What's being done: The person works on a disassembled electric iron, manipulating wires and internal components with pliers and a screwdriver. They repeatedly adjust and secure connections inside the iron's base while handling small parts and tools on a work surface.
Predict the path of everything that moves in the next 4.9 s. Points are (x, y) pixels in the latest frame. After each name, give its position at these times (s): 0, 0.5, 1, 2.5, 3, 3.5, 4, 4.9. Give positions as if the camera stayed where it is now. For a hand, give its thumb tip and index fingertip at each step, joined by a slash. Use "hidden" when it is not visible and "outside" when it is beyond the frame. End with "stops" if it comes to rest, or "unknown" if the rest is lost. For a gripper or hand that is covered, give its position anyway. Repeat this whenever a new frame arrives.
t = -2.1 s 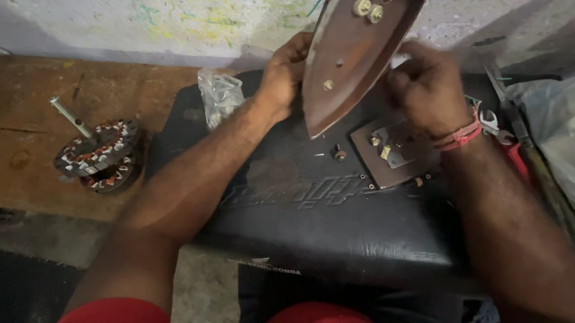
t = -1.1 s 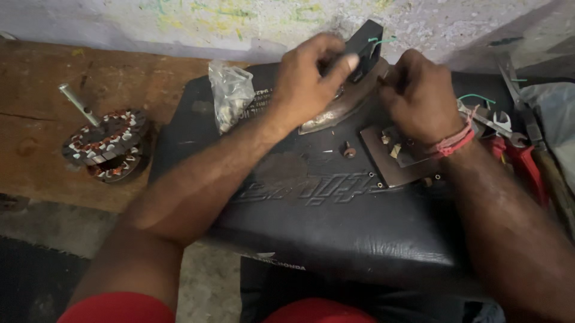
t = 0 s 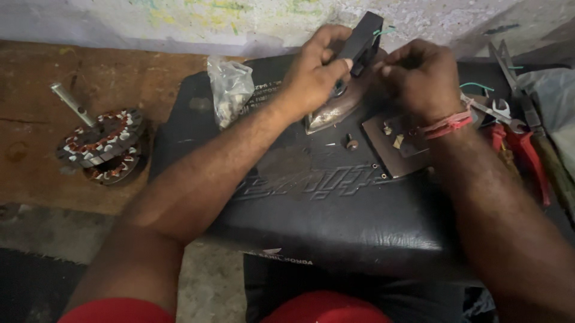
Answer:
iron cover with black handle: (348, 77) (350, 80) (347, 79) (337, 84) (335, 88) (341, 76) (345, 71) (346, 72)
small brown sandpaper piece: (379, 65) hidden hidden (401, 59) (339, 46) hidden hidden hidden
left hand: (348, 63)/(350, 32) (351, 65)/(352, 40) (353, 63)/(353, 37) (349, 49)/(332, 10) (341, 57)/(333, 55) (308, 82)/(306, 82) (305, 80)/(298, 73) (313, 75)/(307, 71)
right hand: (382, 69)/(385, 63) (369, 82)/(380, 75) (357, 88)/(367, 71) (407, 43)/(405, 42) (363, 53)/(376, 28) (306, 147)/(318, 93) (293, 155)/(299, 115) (316, 123)/(329, 74)

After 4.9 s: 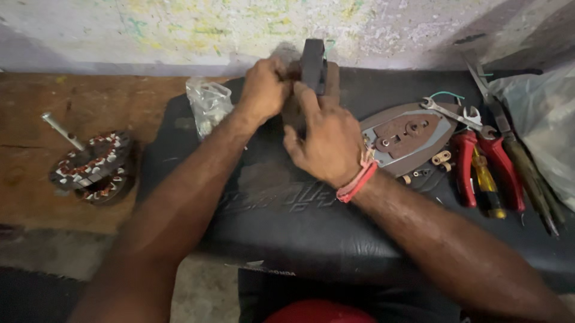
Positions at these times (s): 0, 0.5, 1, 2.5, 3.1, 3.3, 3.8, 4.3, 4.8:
small brown sandpaper piece: hidden (297, 73) (290, 68) (291, 70) (291, 67) (291, 66) (291, 64) (290, 61) (289, 67)
left hand: (291, 82)/(286, 79) (295, 83)/(285, 79) (284, 71)/(284, 66) (289, 69)/(282, 67) (279, 69)/(278, 72) (283, 71)/(276, 73) (288, 62)/(281, 60) (283, 53)/(282, 50) (287, 63)/(280, 63)
right hand: (292, 132)/(299, 83) (299, 119)/(304, 98) (297, 120)/(303, 98) (296, 120)/(301, 96) (294, 117)/(301, 96) (296, 117)/(303, 97) (295, 119)/(301, 97) stops

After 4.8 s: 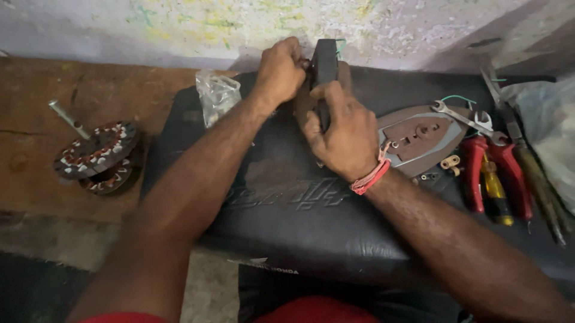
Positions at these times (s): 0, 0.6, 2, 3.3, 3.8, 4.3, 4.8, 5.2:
iron cover with black handle: (324, 83) (327, 83) (324, 82) (322, 101) stops
small brown sandpaper piece: (306, 64) hidden (306, 63) (382, 53) (383, 78) (367, 81) (359, 75) hidden
left hand: (304, 60)/(297, 59) (300, 67)/(297, 68) (298, 60)/(299, 56) (315, 32)/(316, 35) (336, 88)/(314, 35) (327, 88)/(327, 44) (335, 83)/(332, 43) (333, 82)/(329, 43)
right hand: (312, 115)/(319, 91) (314, 114)/(320, 93) (312, 114)/(319, 92) (378, 66)/(381, 59) (395, 69)/(398, 63) (373, 82)/(380, 75) (360, 79)/(367, 69) (354, 87)/(356, 77)

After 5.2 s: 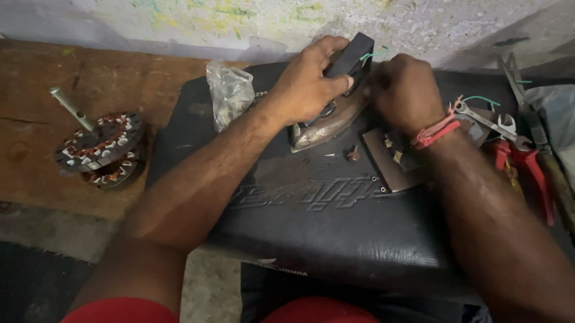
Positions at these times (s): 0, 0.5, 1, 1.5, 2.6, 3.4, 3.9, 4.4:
right hand: (369, 88)/(371, 77) (366, 87)/(383, 80) (368, 78)/(383, 75) (369, 85)/(382, 82) (363, 89)/(373, 83) (365, 81)/(374, 76) (370, 78)/(380, 77) (362, 88)/(372, 82)

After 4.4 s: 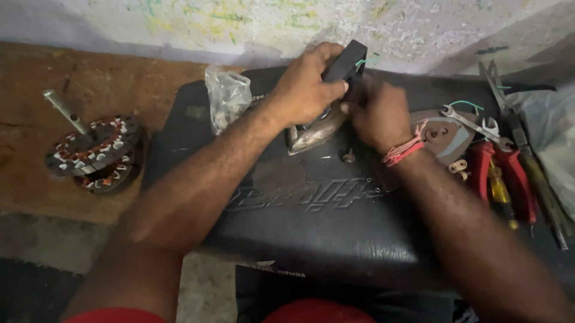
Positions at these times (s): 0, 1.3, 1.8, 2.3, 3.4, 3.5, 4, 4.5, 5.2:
iron cover with black handle: (330, 100) (331, 100) (329, 101) (329, 98) (329, 100) (330, 99) (326, 101) (334, 95) (392, 81)
small brown sandpaper piece: hidden hidden hidden hidden hidden hidden hidden (396, 59) (447, 37)
left hand: (341, 86)/(341, 52) (340, 89)/(340, 55) (340, 87)/(341, 54) (337, 86)/(333, 52) (339, 87)/(336, 54) (341, 85)/(336, 47) (339, 85)/(337, 50) (345, 86)/(335, 57) (340, 119)/(361, 57)
right hand: (353, 95)/(362, 88) (353, 92)/(364, 86) (344, 104)/(355, 89) (355, 85)/(365, 82) (353, 92)/(364, 87) (356, 89)/(368, 85) (338, 105)/(350, 97) (398, 60)/(411, 65) (460, 34)/(463, 38)

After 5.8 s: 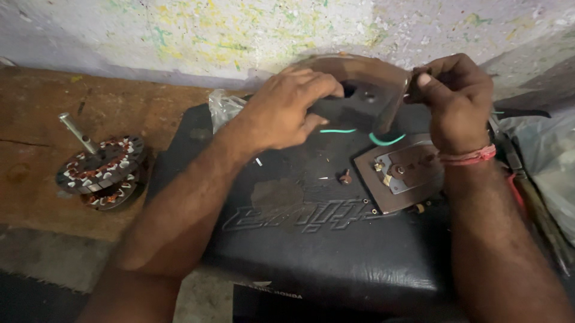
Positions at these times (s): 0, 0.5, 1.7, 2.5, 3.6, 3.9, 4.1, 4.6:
iron cover with black handle: (350, 94) (340, 90) (326, 115) (333, 121) (336, 120) stops
small brown sandpaper piece: (416, 86) (377, 106) (361, 109) (356, 109) (341, 147) (338, 149) (345, 127) (332, 146)
left hand: (326, 124)/(338, 95) (304, 88)/(334, 84) (337, 91)/(334, 64) (348, 97)/(349, 69) (352, 97)/(353, 68) (350, 97)/(353, 70) stops
right hand: (424, 75)/(426, 75) (381, 105)/(383, 100) (362, 116)/(367, 107) (351, 110)/(360, 107) (348, 158)/(346, 147) (342, 179)/(336, 142) (346, 168)/(346, 126) (332, 178)/(333, 140)

